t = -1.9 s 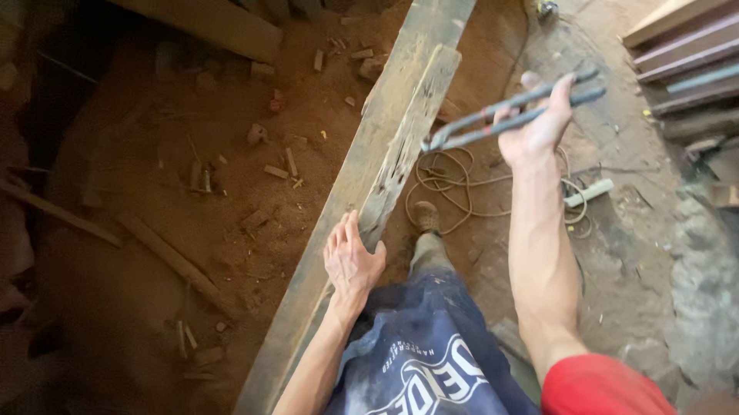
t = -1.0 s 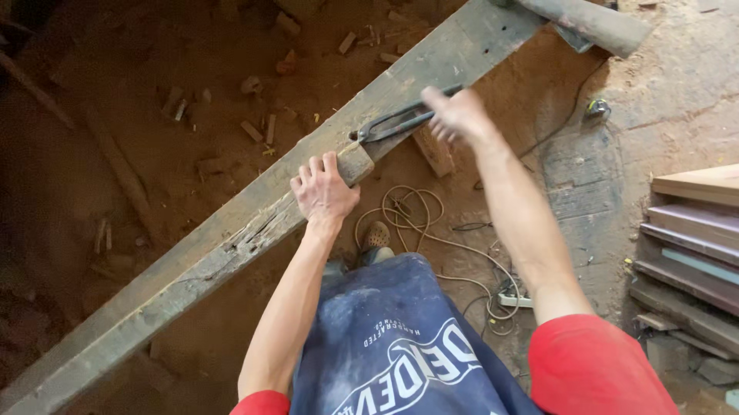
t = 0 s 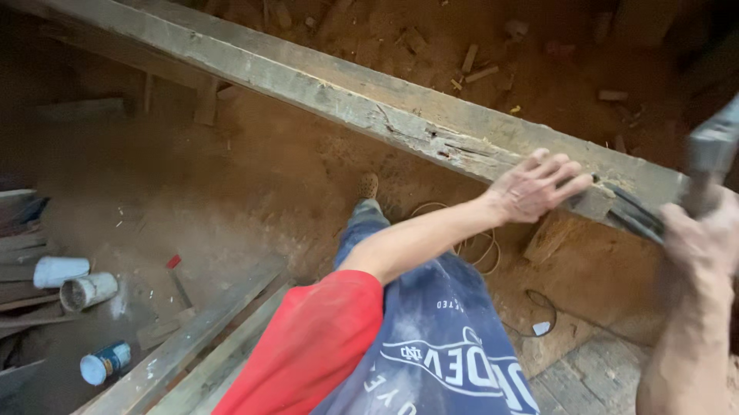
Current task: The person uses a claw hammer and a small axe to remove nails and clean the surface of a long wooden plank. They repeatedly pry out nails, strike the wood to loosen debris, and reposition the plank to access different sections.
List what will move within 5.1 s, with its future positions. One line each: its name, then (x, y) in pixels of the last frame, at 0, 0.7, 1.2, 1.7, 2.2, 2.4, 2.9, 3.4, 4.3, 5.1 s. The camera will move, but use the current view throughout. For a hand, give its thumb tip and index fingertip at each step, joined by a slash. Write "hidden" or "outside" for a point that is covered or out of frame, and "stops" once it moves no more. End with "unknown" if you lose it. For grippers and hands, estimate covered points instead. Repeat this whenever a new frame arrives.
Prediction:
small axe with wooden handle: hidden (454, 116) (391, 64) (384, 32) (401, 44) (404, 20) (395, 64) (428, 6) (463, 35) (417, 174)
long weathered wooden plank: (294, 88) (279, 82) (321, 97) (321, 93) (305, 88) (300, 91) (291, 87) (298, 81) stops
left hand: (544, 186)/(584, 168) (357, 125)/(348, 89) (355, 118)/(345, 88) (356, 130)/(346, 90) (351, 109)/(347, 88) (353, 120)/(347, 95) (354, 115)/(346, 89) (361, 122)/(352, 94) (351, 110)/(352, 92) (358, 125)/(351, 87)

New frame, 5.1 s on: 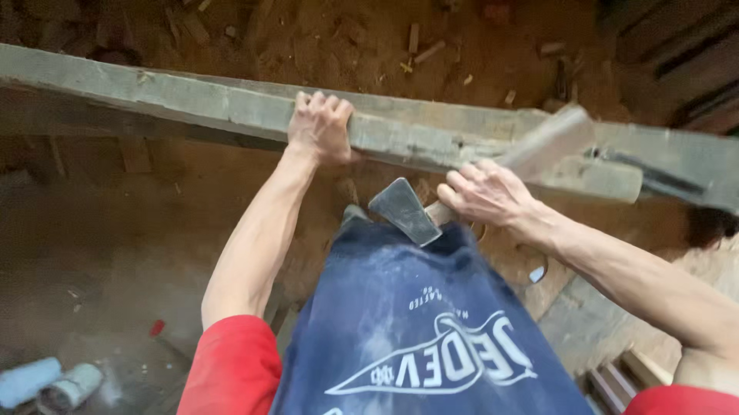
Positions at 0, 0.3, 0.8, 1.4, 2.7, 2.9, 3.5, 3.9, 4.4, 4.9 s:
small axe with wooden handle: (460, 198) (501, 156) (496, 199) (462, 216) (358, 207) (314, 175) (390, 201) (334, 174) (355, 166) (341, 154)
long weathered wooden plank: (277, 118) (279, 101) (274, 91) (276, 132) (263, 116) (262, 111) stops
left hand: (356, 147)/(338, 108) (361, 144)/(336, 99) (364, 131)/(338, 90) (346, 141)/(341, 127) (280, 145)/(305, 91) (263, 141)/(284, 91) (255, 133)/(280, 96) (262, 133)/(285, 99) (260, 137)/(285, 98) (260, 140)/(284, 100)
right hand: (457, 174)/(463, 174) (499, 178)/(503, 164) (478, 213)/(500, 189) (462, 218)/(475, 206) (352, 203)/(374, 203) (319, 179)/(341, 178) (371, 218)/(380, 218) (337, 185)/(352, 181) (341, 171)/(356, 176) (346, 165)/(365, 169)

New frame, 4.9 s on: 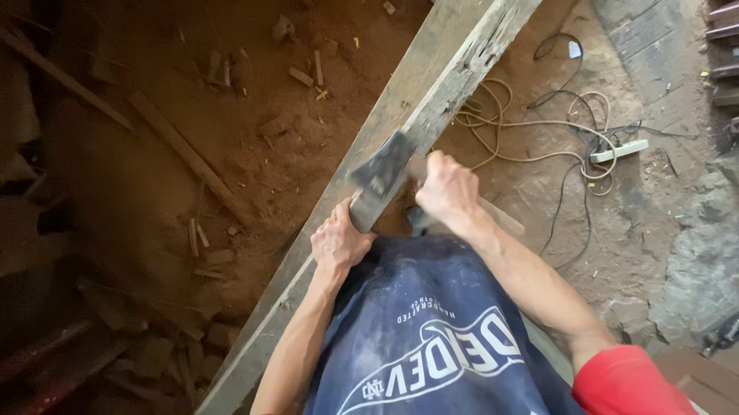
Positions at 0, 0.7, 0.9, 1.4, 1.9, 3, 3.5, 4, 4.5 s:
small axe with wooden handle: (418, 173) (517, 148) (529, 147) (509, 161) (487, 173) (507, 157) (515, 151) (496, 174) (499, 191)
long weathered wooden plank: (346, 225) (362, 203) (359, 205) (346, 218) (372, 194) (389, 170) (393, 171) (393, 175) (396, 182)
left hand: (370, 236)/(348, 201) (392, 194)/(372, 159) (379, 187)/(366, 154) (386, 190)/(380, 166) (413, 177)/(396, 117) (414, 179)/(403, 122) (419, 175)/(410, 119) (420, 183)/(409, 127) (416, 192)/(402, 131)
right hand: (430, 173)/(441, 158) (494, 163)/(492, 148) (509, 153)/(504, 140) (491, 163)/(492, 157) (473, 163)/(482, 158) (494, 149)/(499, 148) (502, 145)/(504, 149) (481, 163)/(496, 150) (484, 182)/(494, 171)

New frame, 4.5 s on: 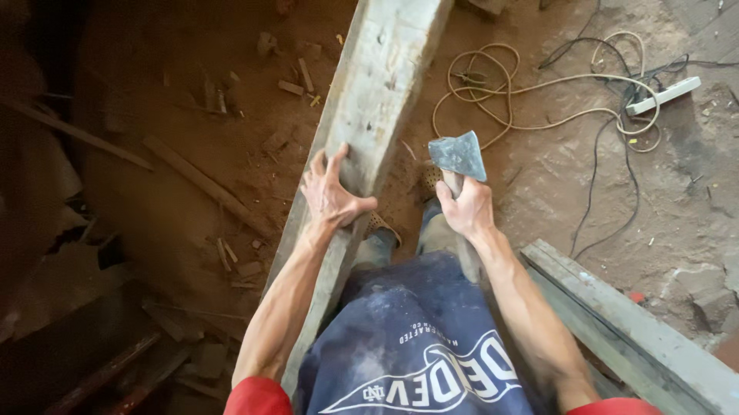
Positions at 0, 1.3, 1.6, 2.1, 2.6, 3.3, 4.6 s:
small axe with wooden handle: (460, 188) (393, 202) (398, 185) (384, 140) (372, 115) (375, 110) (405, 54)
long weathered wooden plank: (346, 196) (334, 209) (321, 208) (306, 229) (305, 237) (302, 234) (311, 236)
left hand: (369, 203)/(343, 143) (359, 221)/(328, 163) (345, 210)/(318, 154) (339, 195)/(316, 164) (337, 192)/(321, 170) (336, 192)/(317, 165) (348, 178)/(327, 161)
right hand: (440, 182)/(452, 167) (389, 200)/(401, 188) (390, 190)/(401, 176) (365, 150)/(371, 116) (355, 131)/(369, 103) (351, 120)/(376, 96) (376, 83)/(406, 78)

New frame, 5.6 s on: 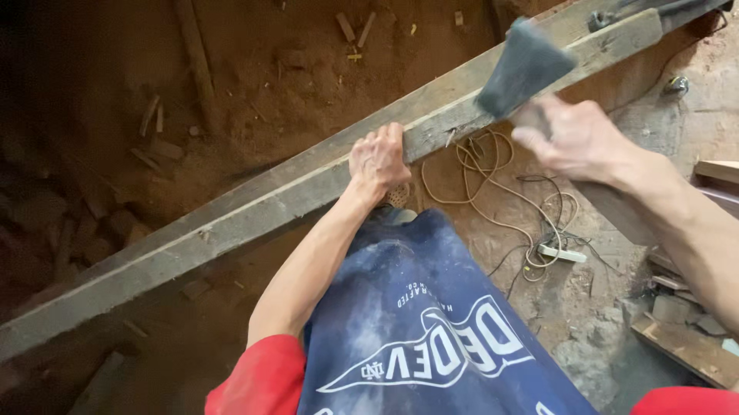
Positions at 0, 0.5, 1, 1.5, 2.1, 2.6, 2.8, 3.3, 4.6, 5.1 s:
small axe with wooden handle: (543, 121) (465, 202) (394, 193) (393, 199) (428, 193) (531, 176) (522, 169) (503, 156) (526, 201) (714, 121)
long weathered wooden plank: (329, 184) (320, 192) (307, 201) (310, 194) (308, 197) (320, 190) (312, 198) (311, 198) (330, 188) (328, 169)
left hand: (401, 166)/(397, 137) (397, 176)/(397, 135) (381, 185)/(368, 150) (375, 176)/(374, 147) (381, 180)/(376, 143) (394, 171)/(398, 134) (401, 167)/(401, 141) (402, 165)/(401, 141) (409, 167)/(408, 131) (622, 155)/(631, 144)
right hand: (524, 139)/(543, 117) (456, 203)/(474, 192) (397, 193)/(416, 185) (402, 199)/(412, 190) (415, 199)/(432, 191) (507, 163)/(517, 158) (498, 163)/(511, 151) (482, 155)/(503, 142) (498, 198)/(503, 196) (679, 106)/(677, 111)

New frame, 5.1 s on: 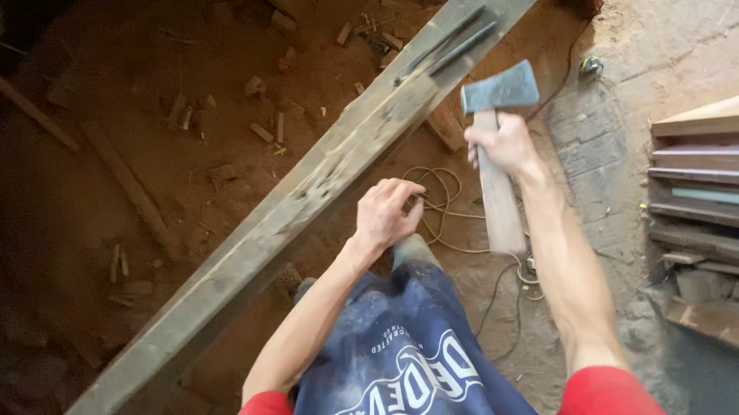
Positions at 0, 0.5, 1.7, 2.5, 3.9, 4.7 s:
long metal pincers: (448, 48) (448, 48) (372, 164) (414, 206) (371, 167) (342, 255)
small axe with wooden handle: (492, 141) (517, 9) (500, 49) stops
long weathered wooden plank: (248, 251) (248, 251) (248, 251) (248, 251) (248, 251) (230, 281)
left hand: (417, 201)/(417, 191) (442, 148)/(442, 138) (358, 172)/(343, 160) (323, 219)/(347, 210) (300, 234)/(333, 220) (258, 252)/(251, 227)
right hand: (469, 132)/(473, 136) (503, 27)/(508, 3) (411, 193)/(401, 185) (413, 242)/(426, 219) (325, 218)/(322, 180) (301, 330)/(315, 321)

